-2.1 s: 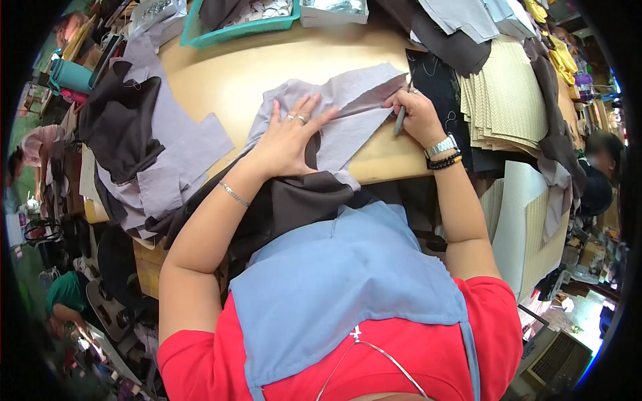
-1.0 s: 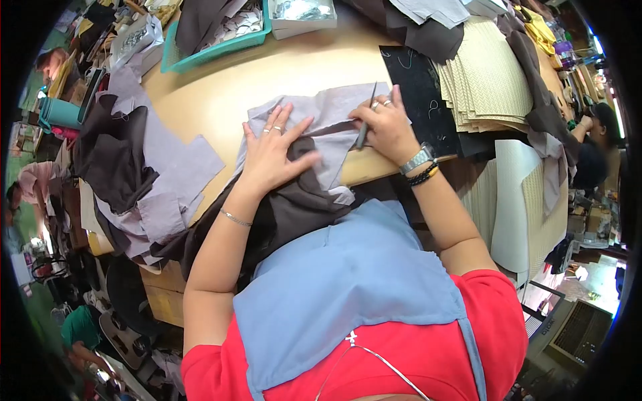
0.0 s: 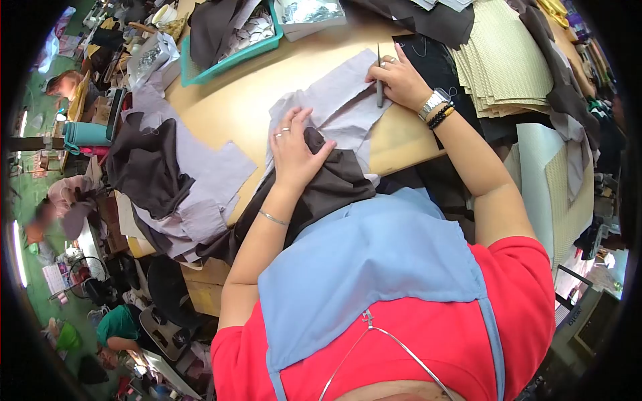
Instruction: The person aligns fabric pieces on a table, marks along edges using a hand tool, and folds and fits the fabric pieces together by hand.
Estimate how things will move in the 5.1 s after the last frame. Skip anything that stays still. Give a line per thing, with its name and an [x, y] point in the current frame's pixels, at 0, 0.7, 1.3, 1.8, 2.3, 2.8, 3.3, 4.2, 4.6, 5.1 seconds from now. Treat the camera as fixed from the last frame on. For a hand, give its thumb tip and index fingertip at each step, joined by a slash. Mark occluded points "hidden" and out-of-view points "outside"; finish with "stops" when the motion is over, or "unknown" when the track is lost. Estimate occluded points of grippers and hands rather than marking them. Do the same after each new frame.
gray-handled pointed hand tool: [379, 82] [365, 113] [361, 114] [363, 111] [357, 111] [356, 108] [365, 108] [362, 110] [361, 110] [354, 113]
left hand: [333, 144]/[314, 115] [336, 164]/[316, 111] [329, 142]/[317, 111] stops
right hand: [383, 80]/[371, 79] [342, 109]/[333, 105] [339, 122]/[338, 118] [344, 118]/[344, 115] [339, 121]/[338, 117] [340, 119]/[338, 117] [346, 115]/[345, 113] [342, 118]/[341, 116] [342, 118]/[341, 116] [336, 124]/[336, 121]

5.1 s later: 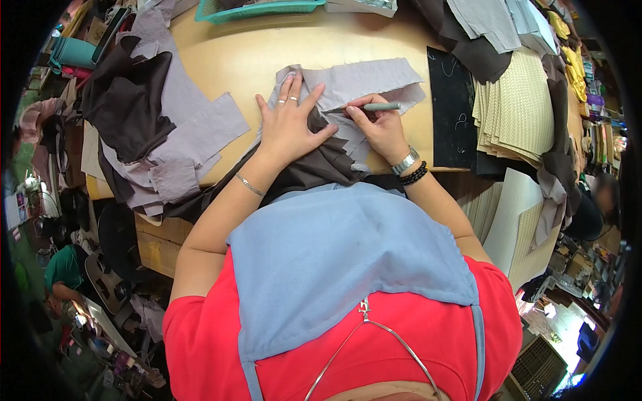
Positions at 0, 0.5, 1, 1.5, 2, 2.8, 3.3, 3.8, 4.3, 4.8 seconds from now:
gray-handled pointed hand tool: [371, 106] [365, 104] [387, 97] [400, 102] [378, 102] [378, 104] [384, 98] [384, 99] [377, 103] [391, 102]
right hand: [349, 110]/[349, 107] [342, 109]/[343, 108] [369, 98]/[366, 97] [379, 103]/[377, 99] [360, 105]/[360, 99] [360, 108]/[362, 103] [366, 99]/[364, 97] [364, 103]/[364, 100] [362, 107]/[361, 103] [376, 101]/[379, 96]

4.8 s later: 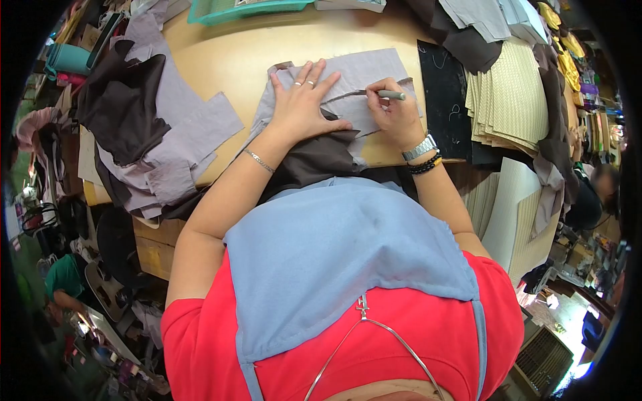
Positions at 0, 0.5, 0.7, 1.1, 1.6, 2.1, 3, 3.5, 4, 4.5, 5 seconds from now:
lavender and dark brown fabric piece: [331, 112] [332, 112] [331, 113] [332, 113] [332, 113] [332, 113] [333, 112] [335, 113] [333, 114] [336, 108] [340, 103]
gray-handled pointed hand tool: [383, 94] [402, 87] [386, 88] [387, 91] [416, 88] [389, 93] [405, 91] [428, 86] [445, 83] [433, 83] [443, 71]
right hand: [368, 94]/[370, 89] [383, 86]/[385, 84] [367, 90]/[370, 88] [371, 94]/[373, 90] [395, 86]/[397, 82] [374, 94]/[375, 91] [389, 91]/[390, 87] [412, 84]/[413, 82] [430, 78]/[433, 77] [417, 82]/[420, 82] [440, 83]/[445, 78]

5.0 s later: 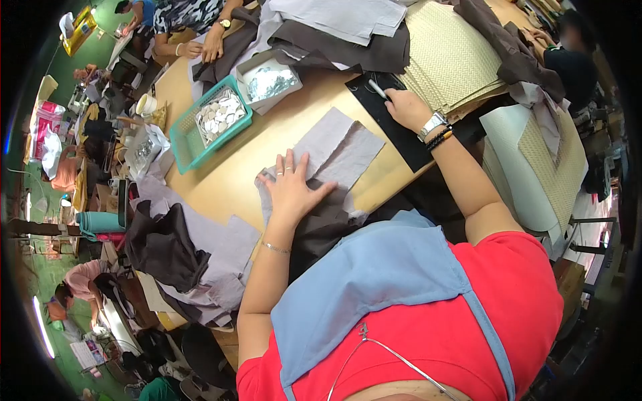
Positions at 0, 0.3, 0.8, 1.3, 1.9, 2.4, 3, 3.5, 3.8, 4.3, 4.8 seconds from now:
lavender and dark brown fabric piece: [316, 178] [318, 175] [316, 177] [315, 179] [314, 177] [316, 178] [322, 182] [323, 186] [323, 187] [326, 190] [328, 194]
left hand: [331, 185]/[303, 157] [327, 134]/[314, 127] [325, 139]/[331, 136] [324, 143]/[331, 136] [339, 134]/[332, 132] [338, 135]/[333, 133] [337, 138]/[340, 130] [343, 142]/[345, 128] [343, 143]/[345, 128] [335, 158]/[333, 145] [324, 177]/[318, 165]
right hand: [386, 103]/[387, 94] [358, 138]/[363, 132] [354, 142]/[343, 133] [356, 142]/[344, 134] [354, 141]/[345, 135] [353, 140]/[347, 134] [353, 138]/[351, 127] [354, 134]/[352, 121] [355, 135]/[354, 123] [352, 141]/[346, 131] [358, 140]/[337, 139]

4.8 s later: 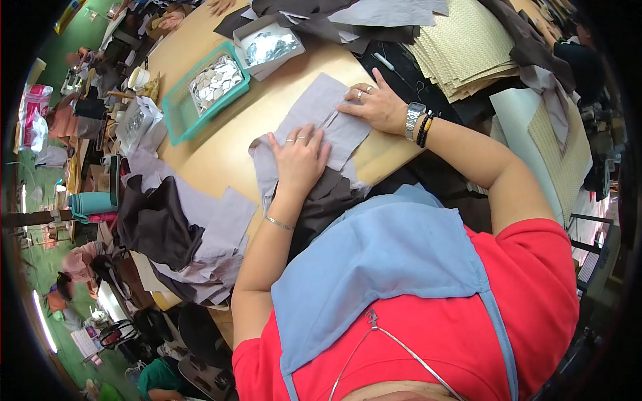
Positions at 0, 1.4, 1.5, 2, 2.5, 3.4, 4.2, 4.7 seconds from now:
lavender and dark brown fabric piece: [329, 163] [310, 172] [308, 172] [306, 171] [309, 168] [310, 168] [312, 169] [299, 169]
gray-handled pointed hand tool: [388, 66] [388, 66] [388, 66] [388, 66] [388, 66] [328, 122] [317, 130] [388, 58]
left hand: [326, 146]/[320, 133] [303, 176]/[300, 168] [299, 178]/[296, 171] [297, 178]/[295, 170] [304, 166]/[293, 162] [307, 164]/[290, 150] [306, 164]/[291, 149] [298, 173]/[282, 153]
right hand: [362, 109]/[341, 107] [333, 148]/[312, 140] [332, 148]/[308, 143] [332, 150]/[308, 146] [393, 73]/[398, 71] [317, 128]/[320, 123] [312, 132]/[313, 130] [386, 65]/[384, 51]

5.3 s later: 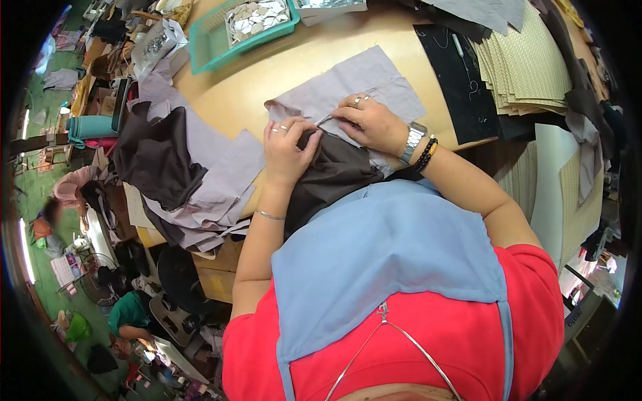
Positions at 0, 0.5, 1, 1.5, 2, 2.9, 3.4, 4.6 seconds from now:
lavender and dark brown fabric piece: [327, 133] [325, 133] [324, 135] [327, 134] [330, 132] [345, 133] stops
left hand: [319, 134]/[312, 129] [316, 135]/[309, 134] [316, 134]/[308, 132] [319, 134]/[312, 124] [318, 133]/[312, 125] [384, 104]/[375, 74] [384, 104]/[374, 72] [380, 100]/[366, 69]
right hand: [343, 124]/[336, 114] [339, 127]/[328, 121] [335, 129]/[321, 124] [345, 134]/[332, 117] [395, 112]/[393, 83] [385, 89]/[385, 84] [388, 86]/[387, 78] [392, 100]/[382, 87]

